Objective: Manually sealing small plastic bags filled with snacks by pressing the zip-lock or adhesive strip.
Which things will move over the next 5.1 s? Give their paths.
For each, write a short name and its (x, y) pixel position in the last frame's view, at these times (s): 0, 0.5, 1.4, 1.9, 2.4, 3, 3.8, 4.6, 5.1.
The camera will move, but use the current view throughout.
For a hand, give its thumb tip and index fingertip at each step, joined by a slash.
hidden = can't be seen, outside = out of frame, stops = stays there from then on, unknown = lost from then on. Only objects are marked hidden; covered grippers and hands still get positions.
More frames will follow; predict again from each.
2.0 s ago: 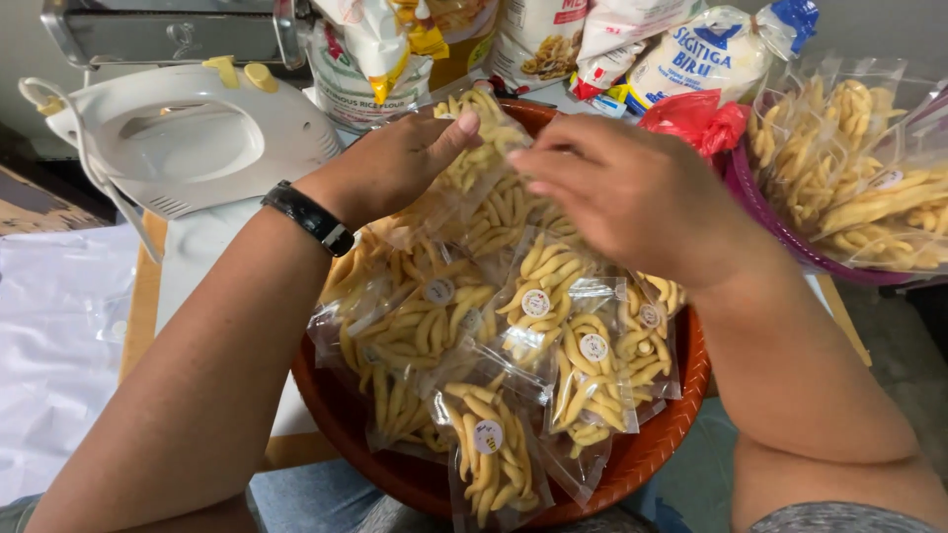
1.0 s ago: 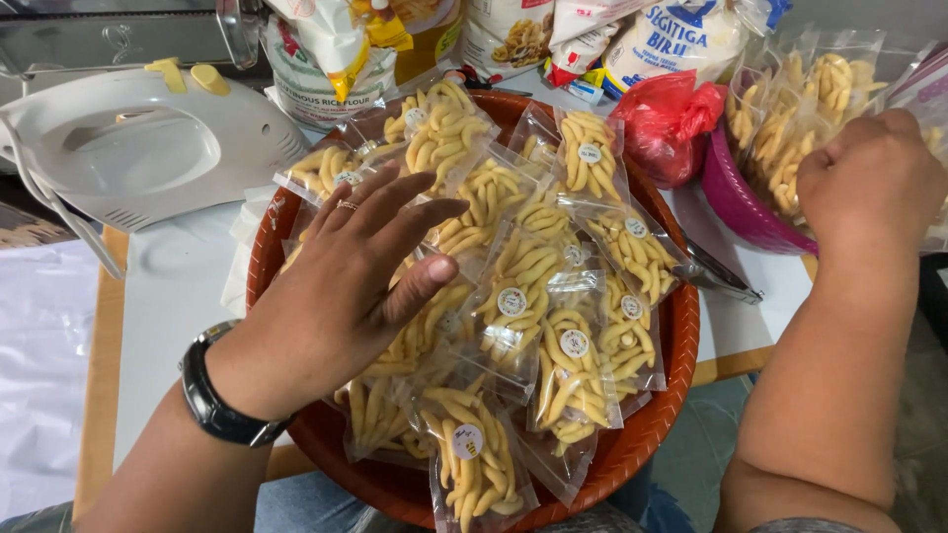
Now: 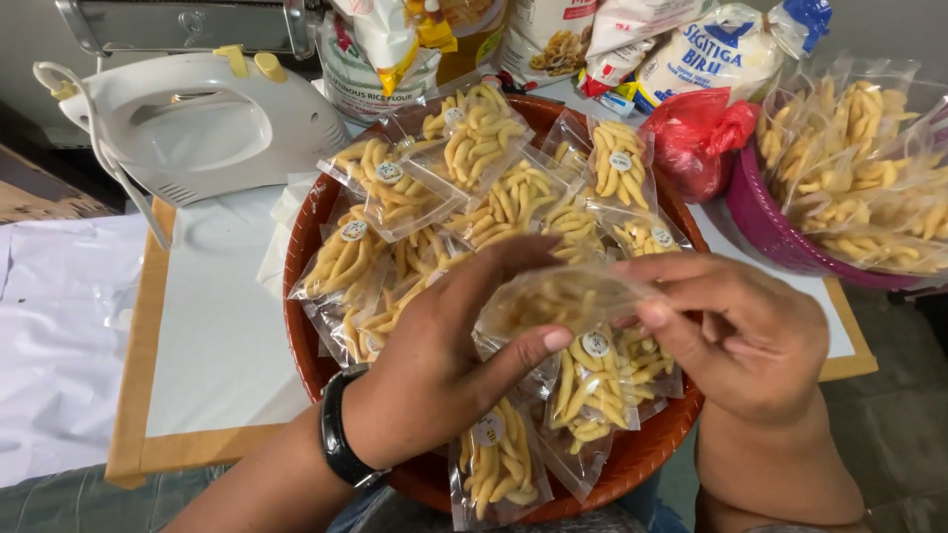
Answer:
clear bag of yellow snack sticks: (555, 303) (575, 334) (590, 358) (599, 358) (623, 421) (641, 434) (629, 280) (624, 289) (624, 289)
clear bag of yellow snack sticks: hidden hidden hidden hidden hidden hidden hidden (912, 192) (858, 221)
left hand: (567, 341)/(555, 256) (571, 352)/(576, 319) (563, 357)/(573, 344) (569, 366)/(558, 345) (610, 464)/(599, 461) (586, 497)/(580, 494) (472, 333)/(454, 246) (465, 336)/(450, 249) (462, 323)/(431, 237)
right hand: (646, 315)/(649, 308) (612, 322)/(604, 308) (606, 346)/(607, 338) (622, 351)/(612, 346) (616, 453)/(622, 438) (636, 464)/(626, 426) (568, 340)/(581, 318) (912, 255)/(900, 200) unknown

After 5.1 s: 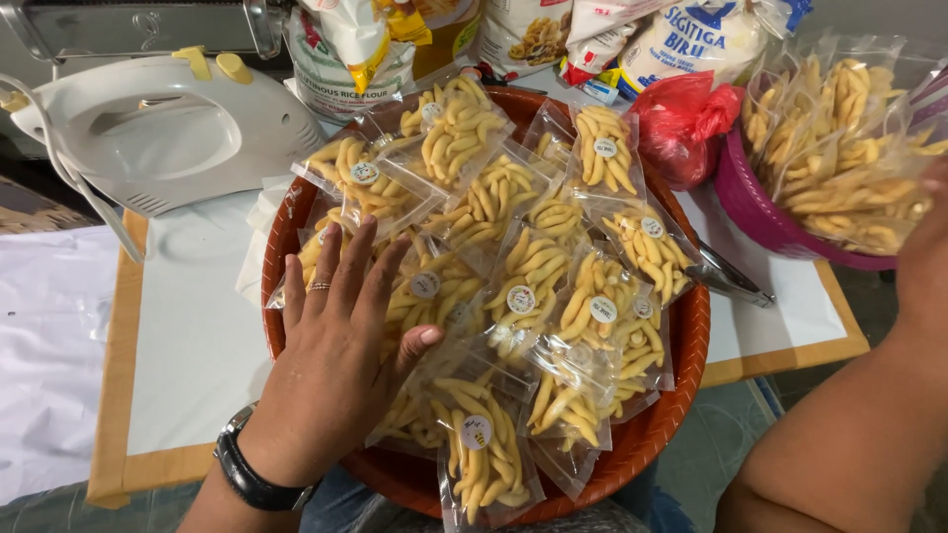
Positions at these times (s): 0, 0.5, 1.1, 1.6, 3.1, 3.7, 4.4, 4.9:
clear bag of yellow snack sticks: (842, 208) (755, 262) (553, 342) (542, 366) (567, 400) (575, 446) (566, 235) (525, 253)
left hand: (441, 331)/(406, 243) (541, 395)/(512, 265) (561, 394)/(548, 319) (568, 393)/(560, 330) (509, 389)/(566, 369) (543, 526)/(569, 487) (402, 339)/(406, 238) (464, 345)/(470, 280)

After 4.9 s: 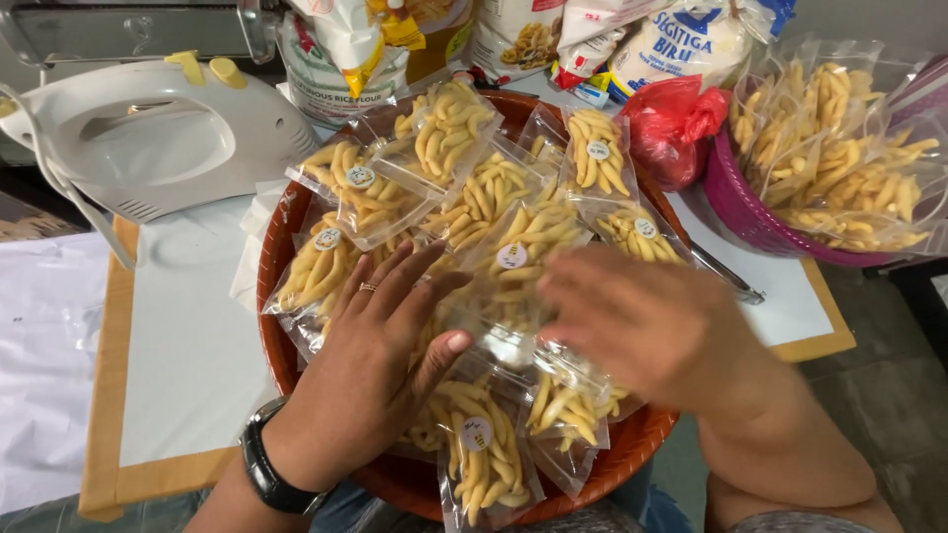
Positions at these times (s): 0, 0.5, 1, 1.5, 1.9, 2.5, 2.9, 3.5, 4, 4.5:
clear bag of yellow snack sticks: (859, 170) (811, 173) (853, 160) (721, 307) (590, 460) (563, 454) (558, 408) (582, 424) (559, 431) (553, 418)
left hand: (466, 342)/(470, 278) (469, 346)/(474, 285) (427, 351)/(430, 289) (479, 417)/(488, 357) (594, 484)/(590, 436) (526, 517)/(553, 477) (550, 440)/(534, 412) (579, 445)/(558, 427) (559, 434)/(552, 427) (553, 432)/(551, 428)
right hand: (545, 328)/(559, 291) (835, 181)/(794, 166) (896, 126)/(880, 146) (841, 356)/(835, 365) (614, 481)/(613, 451) (616, 501)/(601, 462) (600, 403)/(591, 352) (618, 396)/(603, 382) (595, 406)/(581, 379) (598, 403)/(587, 392)

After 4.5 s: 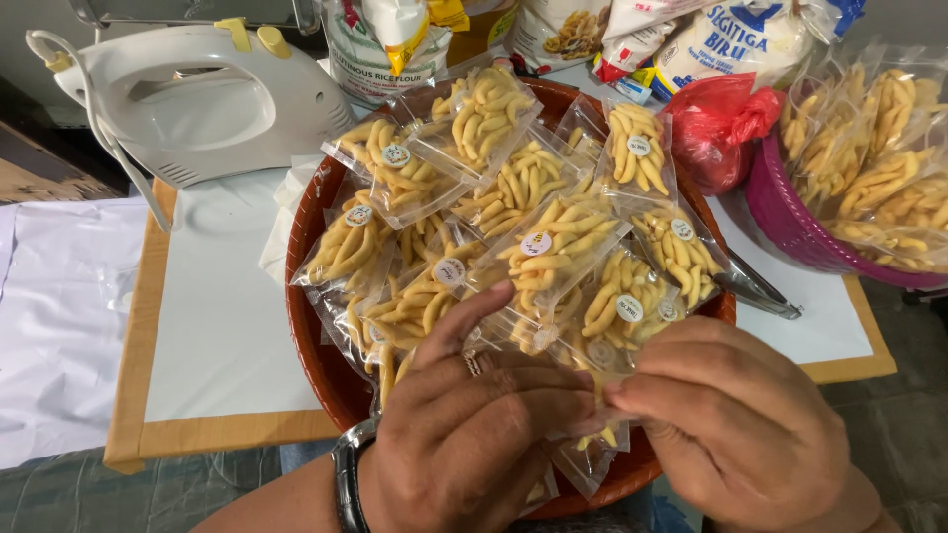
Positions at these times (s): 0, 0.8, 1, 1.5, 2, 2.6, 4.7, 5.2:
clear bag of yellow snack sticks: (595, 403) (603, 382) (602, 383) (606, 406) (587, 406) (592, 422) (433, 249) (433, 249)
clear bag of yellow snack sticks: hidden hidden hidden hidden hidden (943, 170) (855, 150) (787, 237)
left hand: (591, 419)/(586, 416) (564, 400)/(589, 387) (555, 402)/(583, 399) (570, 429)/(598, 408) (557, 441)/(577, 445) (558, 456)/(551, 469) (434, 294)/(419, 225) (424, 292)/(413, 245)
right hand: (630, 397)/(620, 386) (624, 374)/(617, 370) (619, 373)/(618, 373) (624, 401)/(617, 391) (607, 437)/(601, 411) (619, 436)/(623, 398) (836, 148)/(864, 129) unknown

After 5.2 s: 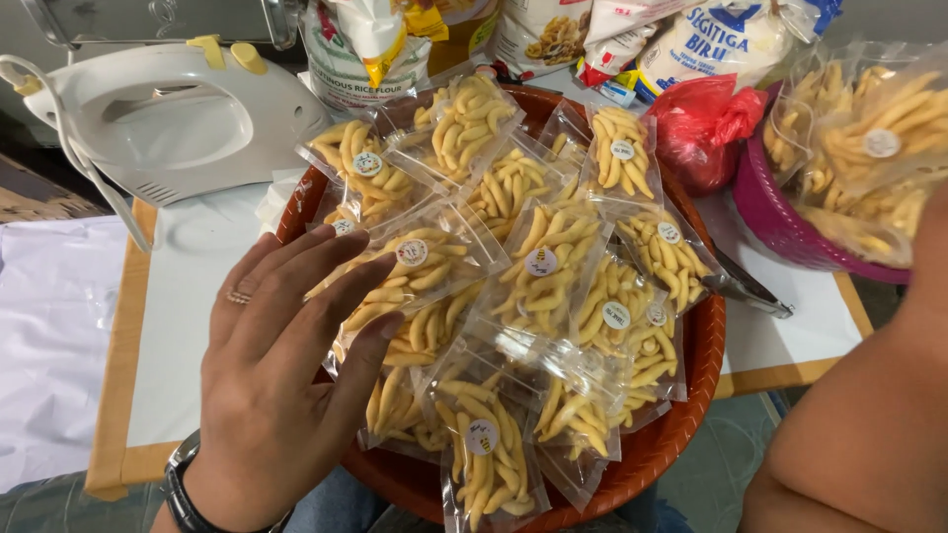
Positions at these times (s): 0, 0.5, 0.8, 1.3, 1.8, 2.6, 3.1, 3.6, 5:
clear bag of yellow snack sticks: (767, 242) (649, 400) (580, 413) (585, 430) (599, 421) (596, 420) (598, 428) (598, 432) (602, 476)
left hand: (397, 314)/(384, 267) (581, 465)/(550, 310) (593, 439)/(574, 354) (593, 435)/(587, 376) (584, 425)/(583, 369) (579, 420)/(570, 379) (576, 427)/(586, 392) (578, 434)/(592, 404) outside/(567, 507)

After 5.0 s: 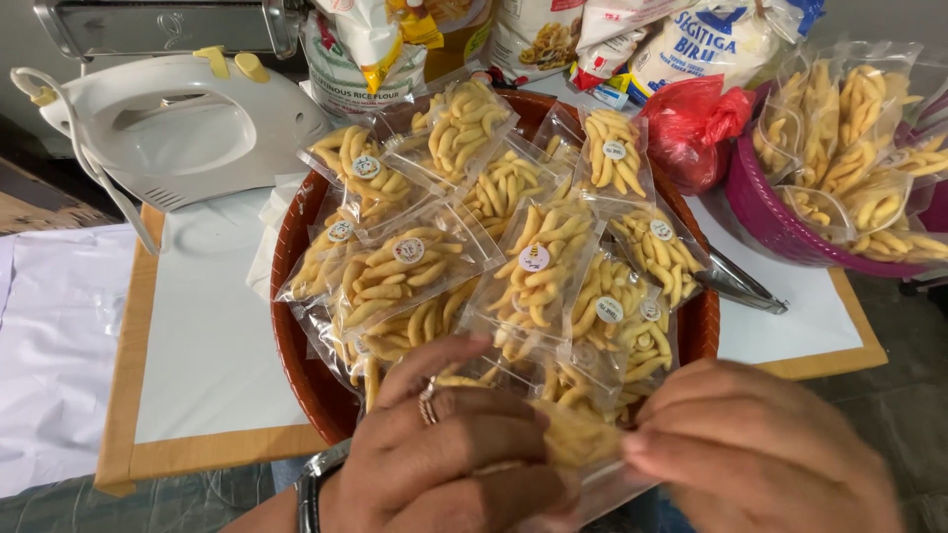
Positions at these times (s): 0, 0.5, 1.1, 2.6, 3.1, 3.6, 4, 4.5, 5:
clear bag of yellow snack sticks: (585, 449) (599, 45) (567, 72) (565, 115) stops
clear bag of yellow snack sticks: (781, 126) (781, 126) (781, 126) (781, 126) (818, 109) (690, 340) (572, 412) (531, 432) (562, 418)
left hand: (541, 516)/(553, 479) (395, 345)/(342, 285) (375, 331)/(327, 284) (404, 329)/(385, 296) (399, 331)/(381, 296) (509, 402)/(488, 320) (570, 446)/(537, 366) (567, 440)/(551, 380) (581, 435)/(571, 393)
right hand: (647, 465)/(628, 432) outside/(664, 2) (620, 40)/(617, 45) (786, 118)/(811, 105) (865, 93)/(862, 115) (931, 399)/(768, 331) (619, 413)/(631, 392) (612, 365)/(638, 335) (630, 372)/(617, 372)

